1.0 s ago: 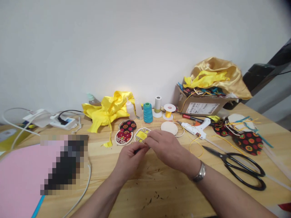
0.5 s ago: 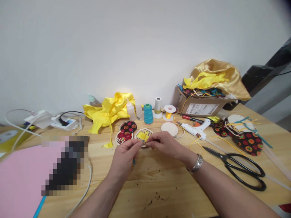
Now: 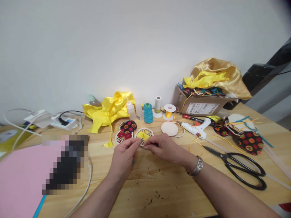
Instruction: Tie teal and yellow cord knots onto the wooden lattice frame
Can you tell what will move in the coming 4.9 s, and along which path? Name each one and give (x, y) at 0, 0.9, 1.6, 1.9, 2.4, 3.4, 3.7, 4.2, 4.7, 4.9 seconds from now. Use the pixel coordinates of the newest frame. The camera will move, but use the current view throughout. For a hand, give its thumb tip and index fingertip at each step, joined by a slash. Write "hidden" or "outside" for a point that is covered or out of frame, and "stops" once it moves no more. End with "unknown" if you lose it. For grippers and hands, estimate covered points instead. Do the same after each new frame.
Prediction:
thin yellow cord: (144, 140) (143, 143) (155, 151) (155, 149) (145, 142) (143, 147) (146, 145) (150, 141) (141, 145) (141, 145)
short teal cord: (133, 162) (134, 161) (137, 176) (138, 174) (135, 164) (134, 162) (135, 162) (136, 161) (133, 161) (133, 160)
left hand: (142, 140)/(141, 141) (143, 140)/(143, 142) (152, 156)/(148, 161) (151, 154)/(149, 157) (143, 141)/(143, 144) (143, 141)/(143, 144) (150, 147)/(153, 148) (144, 144)/(144, 146) (140, 139)/(140, 141) (140, 139)/(140, 140)
right hand: (146, 146)/(144, 151) (146, 148)/(146, 152) (147, 147)/(144, 147) (148, 146)/(146, 148) (146, 145)/(146, 148) (145, 153)/(146, 155) (151, 146)/(147, 149) (148, 142)/(148, 147) (146, 148)/(147, 153) (145, 149)/(147, 152)

